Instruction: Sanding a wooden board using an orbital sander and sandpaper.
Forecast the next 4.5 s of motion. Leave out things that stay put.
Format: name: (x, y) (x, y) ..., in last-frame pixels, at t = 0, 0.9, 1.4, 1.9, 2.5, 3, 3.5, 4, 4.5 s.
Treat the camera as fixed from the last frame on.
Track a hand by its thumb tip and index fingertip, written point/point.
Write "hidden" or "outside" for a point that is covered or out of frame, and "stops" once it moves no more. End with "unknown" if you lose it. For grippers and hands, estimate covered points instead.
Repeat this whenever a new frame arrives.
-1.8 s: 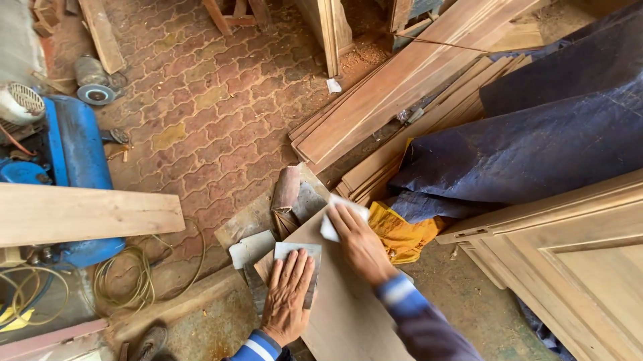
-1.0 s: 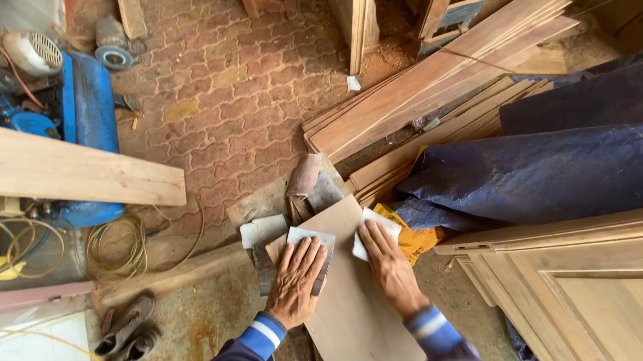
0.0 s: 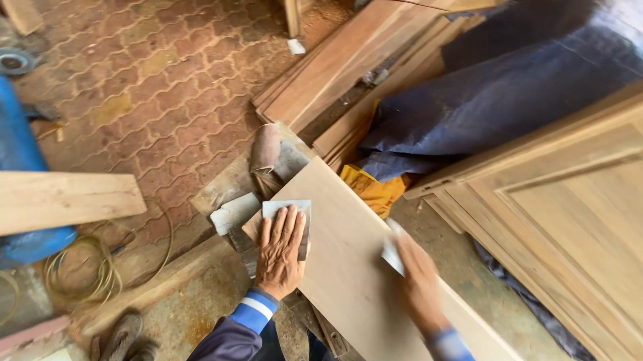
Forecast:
folded white-grey sandpaper sheet: (399, 249) (452, 317) (347, 194) (378, 222) (445, 329) outside (359, 223) (309, 214) (315, 228)
flat grey sandpaper sheet: (286, 228) (261, 220) (263, 218) (263, 218) (260, 227) (255, 235) (257, 228) (248, 227) (249, 233)
left hand: (308, 244)/(302, 214) (270, 250)/(280, 219) (267, 247)/(280, 218) (272, 251)/(281, 220) (268, 256)/(280, 225) (258, 261)/(273, 233) (245, 248)/(274, 228) (238, 251)/(266, 227) (239, 261)/(264, 231)
right hand: (410, 268)/(400, 239) (437, 328)/(451, 305) (337, 211)/(346, 181) (368, 237)/(377, 211) (420, 345)/(444, 319) outside/(430, 356) (346, 237)/(356, 214) (311, 241)/(313, 204) (300, 246)/(309, 218)

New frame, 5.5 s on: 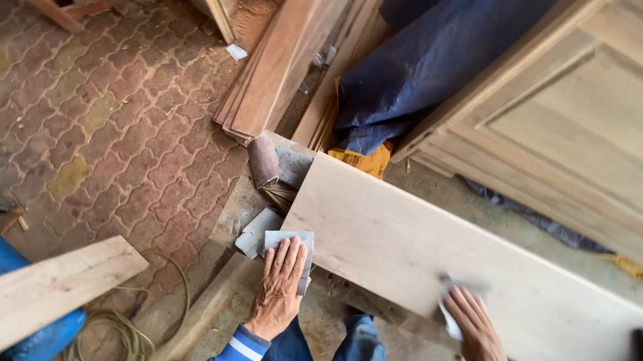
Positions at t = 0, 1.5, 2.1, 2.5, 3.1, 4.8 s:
folded white-grey sandpaper sheet: (462, 305) (547, 326) (572, 351) (567, 354) (573, 352) (451, 248)
flat grey sandpaper sheet: (288, 259) (420, 263) (495, 314) (438, 264) (458, 262) hidden
left hand: (308, 277)/(302, 242) (424, 282)/(436, 255) (500, 346)/(515, 312) (446, 284)/(467, 258) (472, 277)/(488, 254) unknown
right hand: (464, 323)/(446, 298) (529, 324)/(539, 317) (549, 354)/(560, 345) outside/(555, 357) (557, 359)/(571, 342) (440, 263)/(465, 234)

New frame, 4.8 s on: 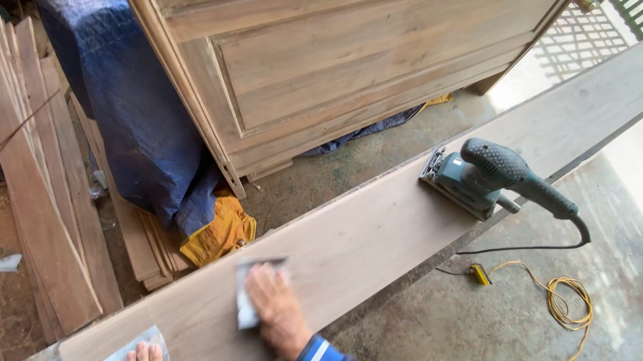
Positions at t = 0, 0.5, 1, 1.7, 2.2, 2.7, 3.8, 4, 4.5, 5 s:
folded white-grey sandpaper sheet: (261, 292) (273, 274) (293, 243) (235, 280) (277, 259) (295, 260) (378, 284) (308, 335) (454, 231) (455, 229)
flat grey sandpaper sheet: hidden outside outside outside outside outside outside outside (330, 285) (409, 263)
right hand: (271, 307)/(255, 274) (287, 293)/(268, 257) (305, 263)/(288, 234) (260, 286)/(229, 264) (294, 279)/(266, 248) (306, 283)/(293, 247) (363, 289)/(373, 273) (315, 338)/(297, 326) (452, 244)/(450, 220) (444, 239)/(450, 222)

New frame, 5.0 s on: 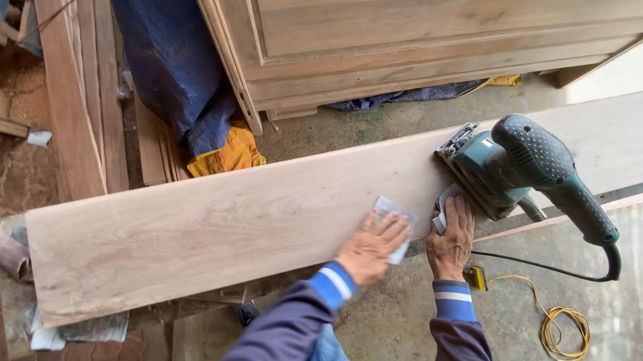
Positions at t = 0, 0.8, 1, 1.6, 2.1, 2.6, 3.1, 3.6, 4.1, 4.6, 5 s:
folded white-grey sandpaper sheet: (451, 208) (373, 243) (452, 222) (394, 194) (363, 178) (341, 163) (407, 161) (200, 215) (141, 222) (66, 228) (73, 223)
flat grey sandpaper sheet: (389, 229) (207, 246) (205, 246) (205, 252) (206, 254) (198, 255) (218, 254) (109, 306) (94, 312) stops
left hand: (394, 253)/(407, 228) (229, 267)/(226, 234) (228, 268)/(225, 235) (226, 272)/(223, 239) (228, 273)/(222, 238) (220, 274)/(212, 239) (225, 281)/(226, 242) (146, 321)/(108, 290) (132, 289)/(76, 298) (119, 282)/(74, 295) (119, 282)/(72, 296)
right hand: (436, 216)/(448, 200) (366, 248)/(370, 229) (424, 225)/(431, 211) (377, 199)/(389, 181) (352, 193)/(359, 168) (335, 180)/(336, 155) (392, 181)/(388, 160) (222, 225)/(177, 217) (176, 225)/(121, 229) (101, 224)/(52, 237) (106, 217)/(62, 234)

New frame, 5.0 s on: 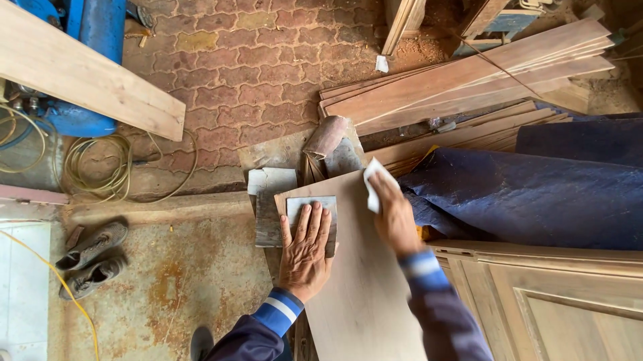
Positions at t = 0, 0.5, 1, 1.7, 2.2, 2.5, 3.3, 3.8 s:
folded white-grey sandpaper sheet: (381, 183) (387, 201) (394, 217) (355, 175) (345, 212) (351, 269) (380, 353) (345, 262)
flat grey sandpaper sheet: (311, 225) (312, 223) (314, 221) (315, 221) (321, 310) (322, 313) (274, 217) (267, 214)
left hand: (336, 243)/(324, 209) (337, 240)/(325, 207) (337, 240)/(328, 206) (339, 238)/(326, 205) (337, 344)/(335, 304) outside/(337, 309) (278, 254)/(290, 214) (260, 247)/(282, 214)
right hand: (387, 208)/(371, 177) (391, 230)/(379, 192) (393, 240)/(383, 206) (353, 191)/(340, 166) (342, 224)/(329, 198) (355, 282)/(332, 255) outside/(369, 336) (335, 271)/(348, 245)

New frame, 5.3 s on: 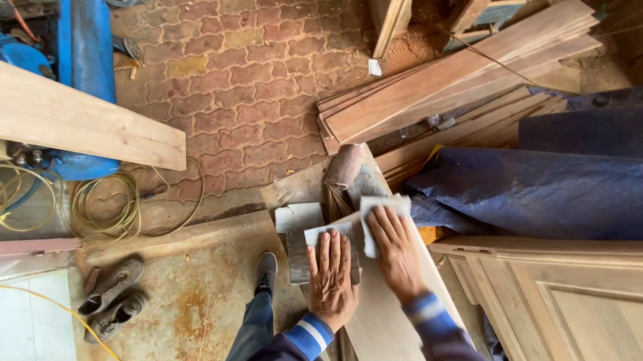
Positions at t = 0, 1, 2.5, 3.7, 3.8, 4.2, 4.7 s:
folded white-grey sandpaper sheet: (385, 224) (391, 281) (326, 278) outside outside outside outside
flat grey sandpaper sheet: (332, 252) (349, 314) hidden (349, 211) (350, 213) (350, 212) (343, 208)
left hand: (356, 275)/(342, 236) (364, 347)/(366, 307) outside/(398, 352) (339, 242)/(365, 220) (341, 245)/(365, 221) (338, 243)/(364, 220) (335, 242)/(358, 218)
right hand: (382, 245)/(372, 216) (405, 293)/(376, 269) (342, 288)/(310, 268) (324, 360)/(349, 357) (325, 355)/(355, 355) outside outside/(383, 354)

